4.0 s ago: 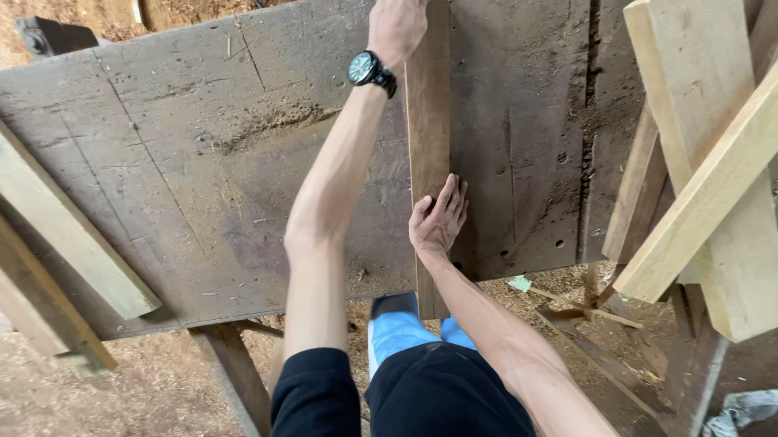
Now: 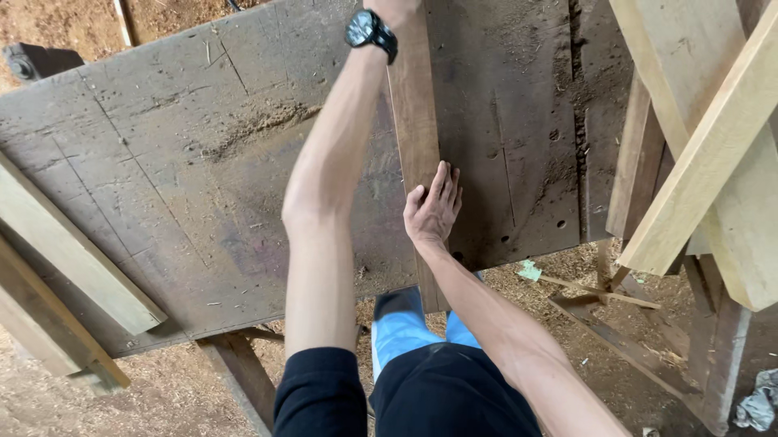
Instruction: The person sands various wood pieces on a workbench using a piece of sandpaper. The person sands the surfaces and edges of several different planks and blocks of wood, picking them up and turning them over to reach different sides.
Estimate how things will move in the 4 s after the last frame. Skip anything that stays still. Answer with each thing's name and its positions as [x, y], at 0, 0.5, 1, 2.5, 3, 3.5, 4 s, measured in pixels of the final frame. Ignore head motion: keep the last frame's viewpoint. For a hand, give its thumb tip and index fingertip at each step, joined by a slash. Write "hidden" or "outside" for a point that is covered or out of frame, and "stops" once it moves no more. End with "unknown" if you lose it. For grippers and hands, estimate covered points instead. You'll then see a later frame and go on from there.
dark brown sandpaper piece: hidden hidden outside hidden hidden hidden [425, 171]
narrow reddish-brown wooden plank: [417, 127] [415, 122] [414, 123] [424, 132] [422, 137] [423, 133] [455, 148]
right hand: [420, 187]/[445, 161] [421, 186]/[445, 160] [423, 186]/[446, 160] [428, 186]/[452, 160] [427, 186]/[451, 160] [427, 186]/[452, 161] [468, 178]/[479, 152]

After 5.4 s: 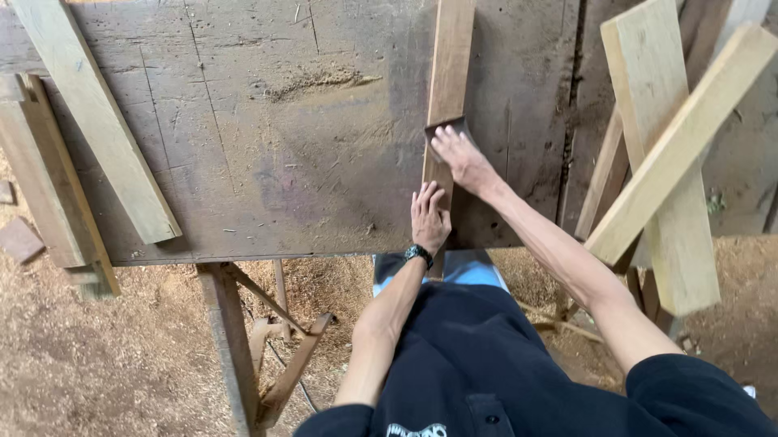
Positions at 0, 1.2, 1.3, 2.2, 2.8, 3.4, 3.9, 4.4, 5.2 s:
dark brown sandpaper piece: [447, 134] [444, 135] [446, 76] outside outside [445, 23] [448, 104] [455, 128] [463, 104]
narrow reddish-brown wooden plank: [446, 112] [445, 111] [445, 122] [448, 115] [449, 118] [445, 129] [448, 123] [452, 108] [450, 118]
left hand: [442, 209]/[441, 190] [452, 211]/[446, 185] [452, 210]/[447, 184] [455, 211]/[451, 185] [454, 213]/[449, 187] [451, 215]/[447, 189] [456, 212]/[450, 185] stops
right hand: [453, 152]/[436, 136] [462, 146]/[434, 141] [464, 99]/[439, 82] [437, 26]/outside [437, 31]/[437, 3] [428, 44]/[427, 18] [449, 126]/[437, 102] [447, 150]/[441, 126] [459, 125]/[451, 100]

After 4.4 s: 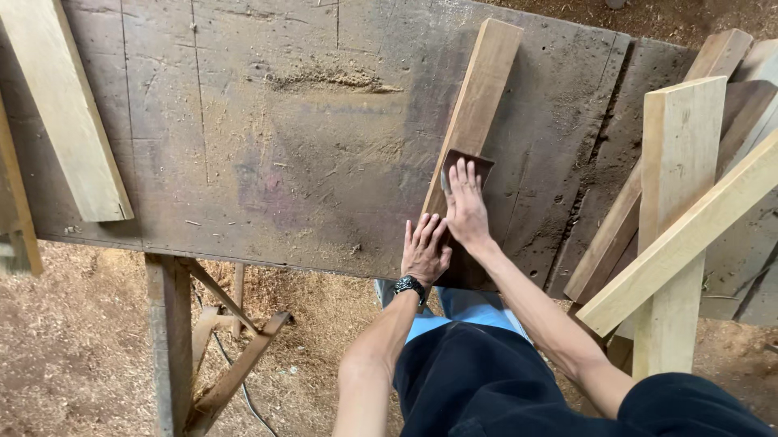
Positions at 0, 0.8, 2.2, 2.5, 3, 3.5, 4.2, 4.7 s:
dark brown sandpaper piece: [466, 171] [479, 150] [536, 51] [490, 134] [503, 113] [502, 83] [491, 129] [495, 117]
right hand: [452, 191]/[453, 165] [469, 169]/[469, 142] [516, 52]/[520, 34] [473, 152]/[477, 128] [488, 140]/[495, 117] [493, 108]/[501, 85] [478, 148]/[477, 128] [489, 139]/[487, 119]

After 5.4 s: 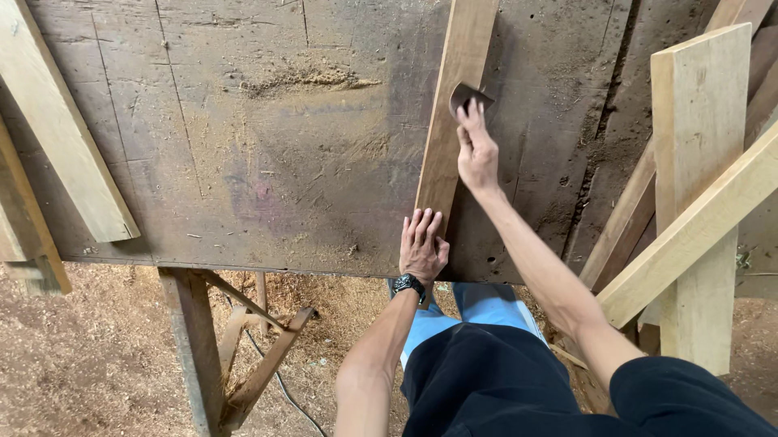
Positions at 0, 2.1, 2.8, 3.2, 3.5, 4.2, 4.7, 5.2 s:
dark brown sandpaper piece: [469, 101] [486, 36] [471, 81] [454, 106] [454, 149] [455, 182] [496, 94] [508, 89]
narrow reddish-brown wooden plank: [444, 136] [455, 144] [454, 152] [452, 153] [455, 142] [456, 146] [455, 142] [462, 134]
left hand: [439, 239]/[439, 214] [449, 241]/[447, 215] [452, 239]/[450, 214] [449, 237]/[447, 211] [454, 238]/[450, 210] [453, 235]/[448, 208] [456, 232]/[452, 205] [452, 229]/[450, 204]
right hand: [464, 124]/[463, 103] [489, 55]/[477, 36] [475, 117]/[459, 100] [485, 103]/[457, 95] [475, 166]/[453, 148] [483, 185]/[450, 182] [514, 108]/[496, 98] [505, 116]/[502, 103]

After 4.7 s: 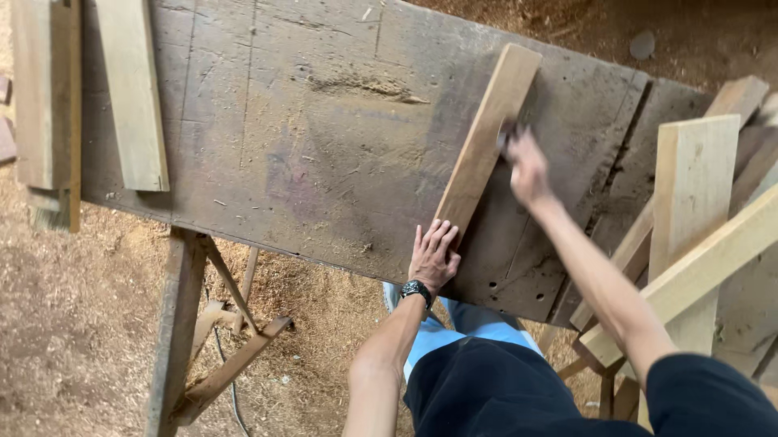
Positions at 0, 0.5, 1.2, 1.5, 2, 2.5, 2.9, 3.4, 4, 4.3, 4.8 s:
dark brown sandpaper piece: [511, 138] [524, 133] [468, 232] [461, 236] [437, 239] [442, 214] [436, 231] [465, 161] [468, 138] [452, 203] [459, 176]
narrow reddish-brown wooden plank: [473, 168] [480, 162] [464, 212] stops
left hand: [455, 252]/[457, 226] [451, 250]/[454, 225] [463, 250]/[467, 234] [453, 247]/[456, 229] [424, 234]/[415, 228] [429, 212]/[420, 208] [426, 222]/[416, 220] [448, 161]/[440, 159] [453, 140]/[441, 139] [440, 195]/[429, 194] [445, 171]/[433, 168]
right hand: [523, 153]/[510, 141] [518, 154]/[517, 143] [458, 245]/[461, 242] [468, 241]/[482, 238] [451, 240]/[460, 243] [457, 216]/[465, 220] [451, 228]/[458, 235] [475, 172]/[482, 181] [482, 146]/[492, 153] [466, 202]/[475, 210] [472, 180]/[480, 187]

